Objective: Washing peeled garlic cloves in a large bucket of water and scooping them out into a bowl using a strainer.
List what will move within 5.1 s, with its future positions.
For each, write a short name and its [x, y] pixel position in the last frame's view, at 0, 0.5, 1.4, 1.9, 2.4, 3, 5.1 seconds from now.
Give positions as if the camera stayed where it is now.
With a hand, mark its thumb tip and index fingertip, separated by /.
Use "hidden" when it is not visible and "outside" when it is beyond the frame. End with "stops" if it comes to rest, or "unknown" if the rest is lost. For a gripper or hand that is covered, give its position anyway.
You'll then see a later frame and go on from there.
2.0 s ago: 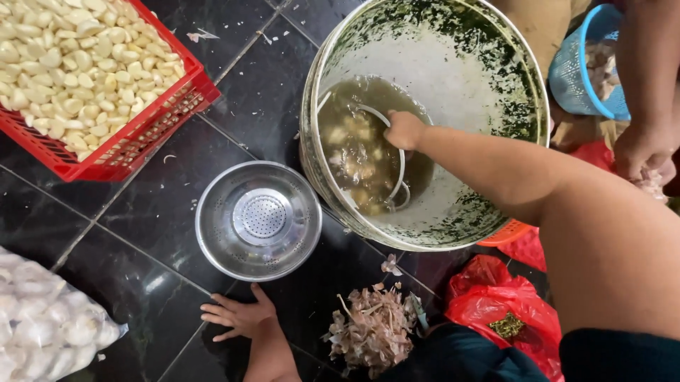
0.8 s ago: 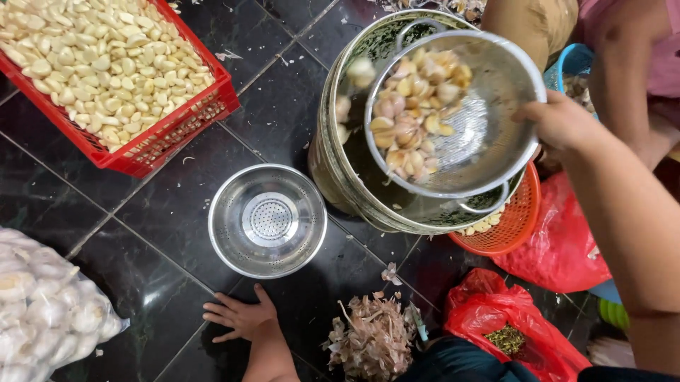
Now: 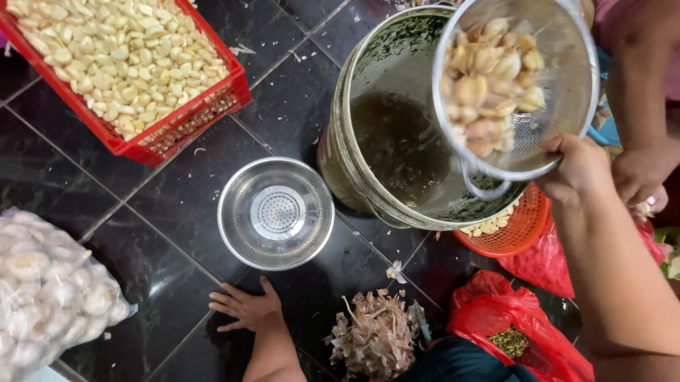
metal mesh strainer with loop handles: [515, 85] [518, 80] [517, 101] [506, 92] [535, 100] [517, 94] hidden
right hand: [554, 148]/[548, 136] [559, 137]/[557, 123] [569, 165]/[557, 130] [560, 130]/[556, 116] [574, 147]/[573, 121] [557, 134]/[556, 121] unknown

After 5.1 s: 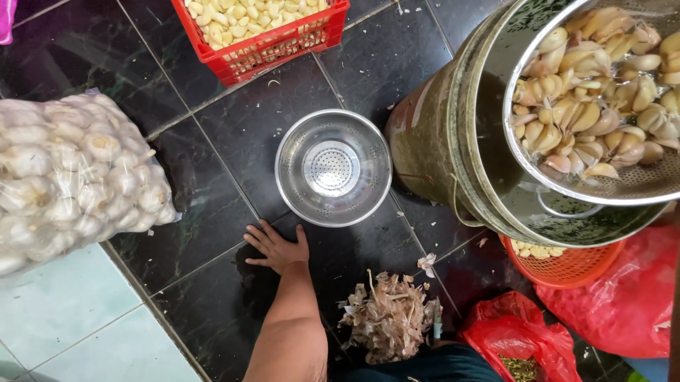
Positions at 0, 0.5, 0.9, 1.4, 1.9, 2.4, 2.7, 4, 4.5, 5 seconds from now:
metal mesh strainer with loop handles: hidden hidden hidden [367, 129] [327, 175] [327, 174] [327, 182] hidden [515, 99] [471, 110]

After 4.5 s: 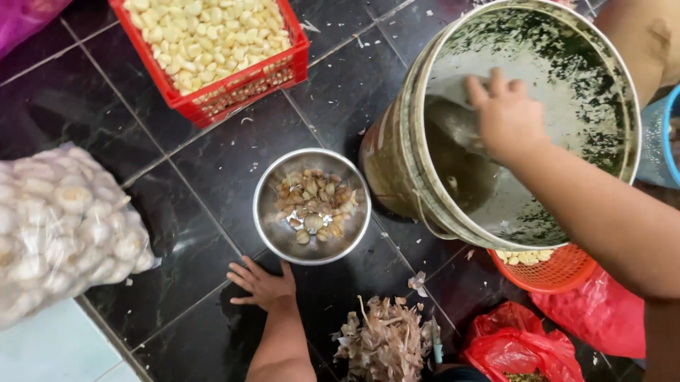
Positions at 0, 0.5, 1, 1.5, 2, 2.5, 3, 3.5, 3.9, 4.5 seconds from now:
metal mesh strainer with loop handles: [467, 119] [432, 130] [457, 109] [434, 129] [434, 156] [429, 166] [421, 172] [432, 162] [427, 171] [465, 158]
left hand: [285, 261]/[242, 258] [279, 265]/[238, 261] stops
right hand: [488, 139]/[468, 74] [439, 161]/[441, 112] [480, 141]/[497, 77] [444, 149]/[456, 113] [461, 131]/[459, 113] [473, 142]/[464, 137] [458, 147]/[453, 146] [477, 133]/[472, 134] [462, 143]/[453, 133] [501, 120]/[488, 104]

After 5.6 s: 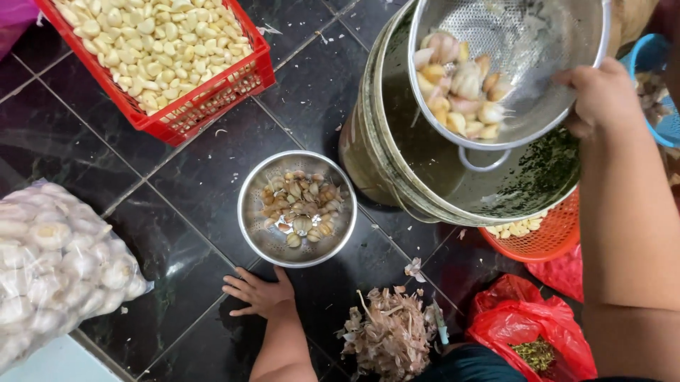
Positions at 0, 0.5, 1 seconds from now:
right hand: [573, 73]/[569, 67] [578, 77]/[577, 52] [575, 78]/[571, 50]

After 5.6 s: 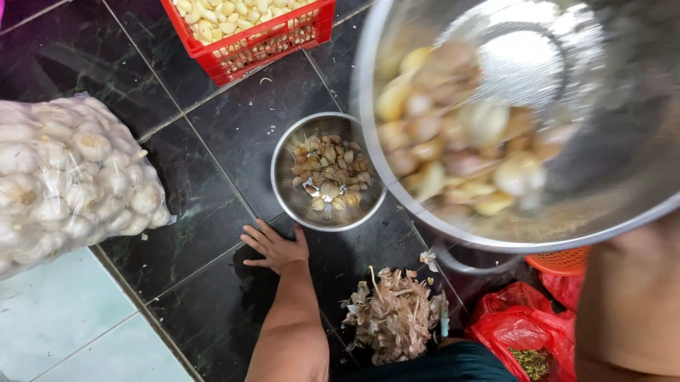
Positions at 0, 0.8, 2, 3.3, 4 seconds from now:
metal mesh strainer with loop handles: hidden [331, 171] [634, 65] [495, 104] [469, 141]
left hand: [296, 226]/[257, 221] [297, 227]/[259, 221] [296, 229]/[254, 223] [292, 242]/[255, 231] [295, 239]/[256, 228]

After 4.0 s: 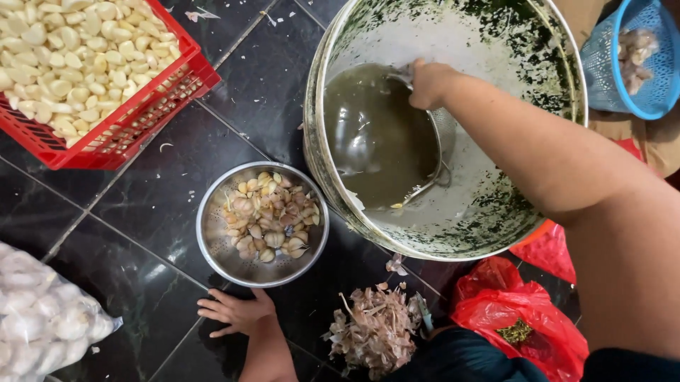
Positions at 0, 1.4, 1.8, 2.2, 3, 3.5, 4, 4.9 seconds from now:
metal mesh strainer with loop handles: [393, 138] [409, 127] [379, 147] [391, 142] [480, 41] [462, 60] [462, 48] [481, 32]
right hand: [417, 97]/[417, 75] [423, 84]/[399, 71] [396, 108]/[387, 98] [413, 99]/[393, 84] [567, 16]/outside [542, 20]/outside [532, 22]/outside [573, 2]/outside

